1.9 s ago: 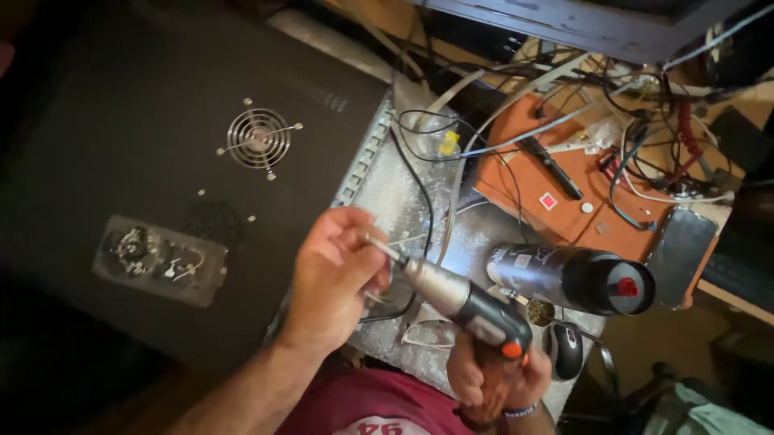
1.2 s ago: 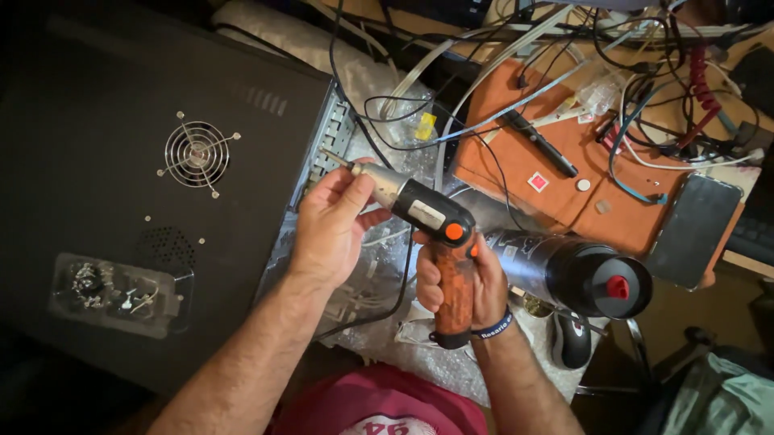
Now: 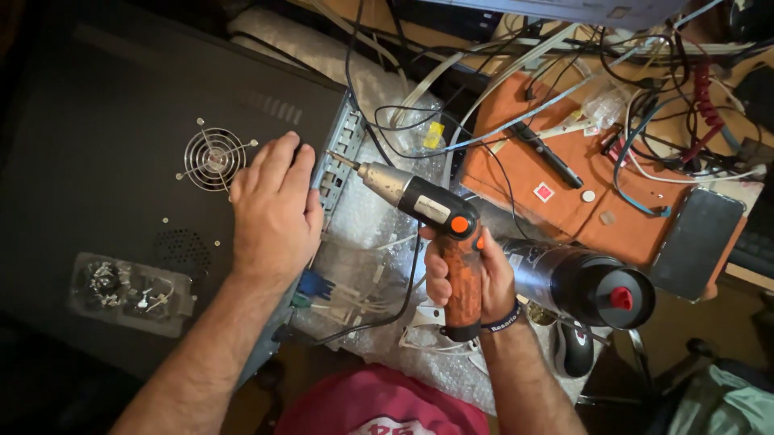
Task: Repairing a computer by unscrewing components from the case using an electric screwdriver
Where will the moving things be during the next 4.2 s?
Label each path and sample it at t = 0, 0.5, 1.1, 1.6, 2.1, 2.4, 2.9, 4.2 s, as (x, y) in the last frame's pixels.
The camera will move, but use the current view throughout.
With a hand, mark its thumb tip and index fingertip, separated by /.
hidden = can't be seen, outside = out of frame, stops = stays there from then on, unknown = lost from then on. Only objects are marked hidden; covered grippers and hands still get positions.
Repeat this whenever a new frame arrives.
orange, black and silver electric screwdriver: (432, 204) (433, 204) (433, 202) (433, 202) (430, 203) (423, 210) (398, 369) (357, 419)
left hand: (314, 190)/(310, 148) (315, 187)/(311, 147) (315, 188)/(313, 148) (315, 189)/(312, 149) (316, 190)/(312, 148) (312, 183)/(321, 146) (314, 211)/(307, 149) (244, 363)/(230, 338)
right hand: (484, 234)/(421, 232) (486, 232)/(422, 231) (483, 231)/(421, 229) (482, 231)/(420, 229) (488, 229)/(422, 228) (495, 238)/(433, 259) (448, 413)/(388, 383) outside/(340, 434)

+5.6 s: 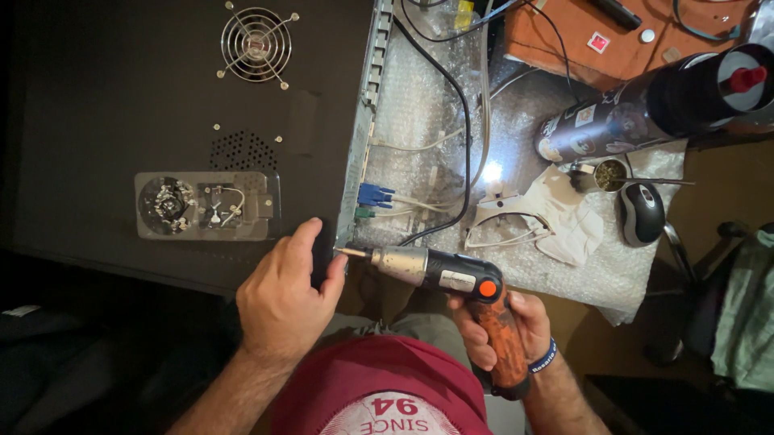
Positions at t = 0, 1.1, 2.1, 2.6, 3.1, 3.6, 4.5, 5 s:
orange, black and silver electric screwdriver: (458, 274) (465, 264) (484, 266) (570, 257) (485, 276) (502, 276) (489, 282) (493, 284)
left hand: (334, 252)/(314, 222) (334, 259)/(350, 243) (352, 249)/(363, 237) (180, 214)/(149, 229) (195, 214)/(188, 229) (235, 210)/(219, 220) (221, 203)/(217, 211) (216, 203)/(211, 210)
right hand: (514, 298)/(453, 304) (518, 288)/(462, 295) (533, 292)/(478, 299) (620, 294)/(561, 284) (544, 320)/(464, 309) (555, 318)/(485, 314) (541, 323)/(475, 316) (543, 326)/(477, 318)

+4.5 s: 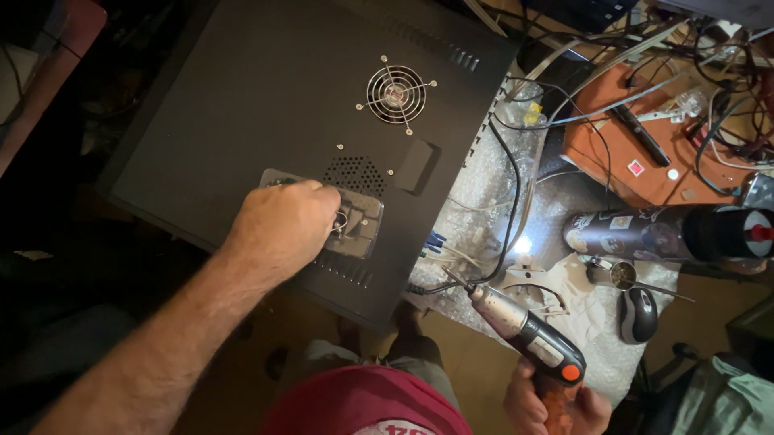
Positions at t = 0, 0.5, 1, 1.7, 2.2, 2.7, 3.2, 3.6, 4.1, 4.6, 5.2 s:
orange, black and silver electric screwdriver: (544, 344) (544, 347) (540, 348) (535, 352) (532, 352) (535, 370) (543, 393) (598, 398) (580, 351) (558, 351) (510, 351)
left hand: (323, 213)/(317, 219) (318, 212)/(313, 217) (325, 210)/(307, 212) (334, 197)/(306, 211) (315, 208)/(310, 232) (304, 224)/(313, 222) (382, 352)/(384, 350) (440, 382)/(444, 373) (464, 372)/(460, 372) (471, 353)/(469, 328) (454, 314)/(456, 304)
right hand: (589, 392)/(525, 373) (586, 395)/(524, 374) (583, 391)/(520, 377) (583, 392)/(513, 378) (586, 392)/(509, 377) (583, 412)/(510, 391) (618, 418)/(551, 408) (670, 416)/(618, 417) (630, 350)/(629, 352) unknown

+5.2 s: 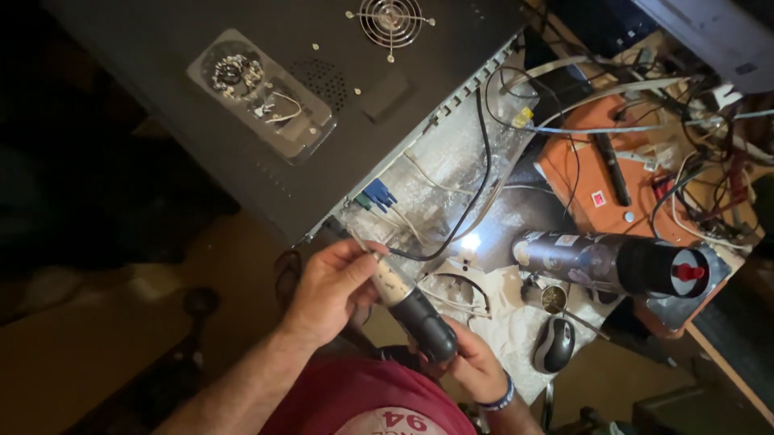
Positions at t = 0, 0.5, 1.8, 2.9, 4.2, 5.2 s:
orange, black and silver electric screwdriver: (418, 319) (412, 306) (412, 301) (411, 299) (409, 297) (424, 317)
left hand: (375, 263)/(382, 256) (366, 247)/(375, 240) (368, 242)/(376, 237) (365, 242)/(375, 237) (363, 240)/(374, 234) (236, 211)/(224, 190)
right hand: (447, 358)/(419, 327) (434, 341)/(408, 321) (433, 334)/(409, 317) (445, 336)/(409, 315) (442, 335)/(416, 297) (444, 391)/(436, 306)

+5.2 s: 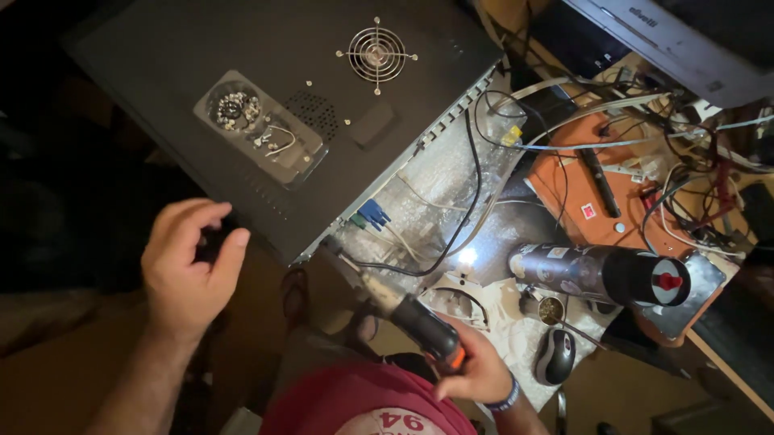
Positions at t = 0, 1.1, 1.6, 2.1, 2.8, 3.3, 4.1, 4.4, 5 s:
orange, black and silver electric screwdriver: (421, 325) (469, 375) (469, 369) (415, 376) (359, 399) (380, 409) (447, 359) (416, 227) (312, 67)
left hand: (240, 228)/(229, 209) (301, 249)/(287, 217) (293, 261)/(283, 218) (255, 258)/(261, 214) (292, 300)/(315, 282) (285, 344)/(315, 313) (254, 323)/(271, 298) (192, 291)/(202, 258) (34, 113)/(49, 87)
right hand: (441, 397)/(433, 314) (478, 425)/(473, 370) (483, 416)/(464, 378) (420, 413)/(399, 381) (350, 431)/(343, 401) outside/(360, 417) (439, 434)/(439, 361) (417, 284)/(439, 218) (327, 127)/(327, 52)

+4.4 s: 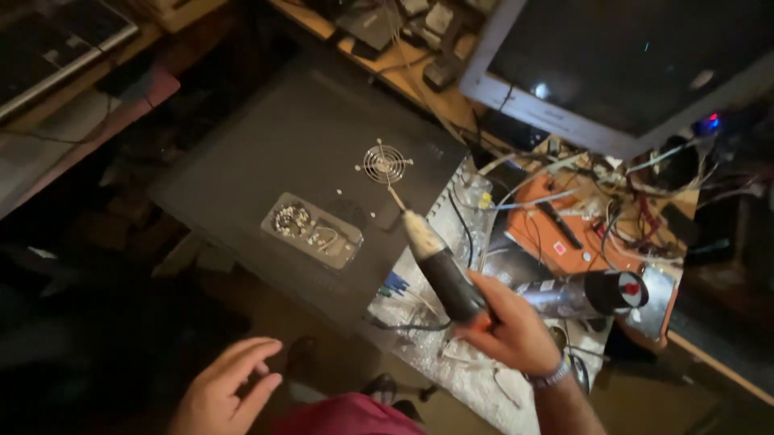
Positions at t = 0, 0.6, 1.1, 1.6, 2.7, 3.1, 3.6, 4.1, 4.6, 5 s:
orange, black and silver electric screwdriver: (447, 282) (338, 179) (333, 178) (338, 184) stops
left hand: (275, 373)/(279, 342) (144, 250)/(152, 229) (152, 230)/(155, 208) (158, 117)/(173, 119) (233, 120)/(258, 127) (239, 110)/(263, 119) (242, 117)/(260, 122) (251, 119)/(264, 119) (253, 114)/(262, 116) (253, 109)/(269, 109)
right hand: (458, 326)/(463, 272) (356, 220)/(351, 168) (367, 231)/(366, 178) (391, 290)/(412, 268) (403, 296)/(435, 285) (397, 289)/(426, 272) (380, 275)/(410, 258) (374, 257)/(406, 247) (352, 132)/(391, 105) (353, 154)/(386, 121)

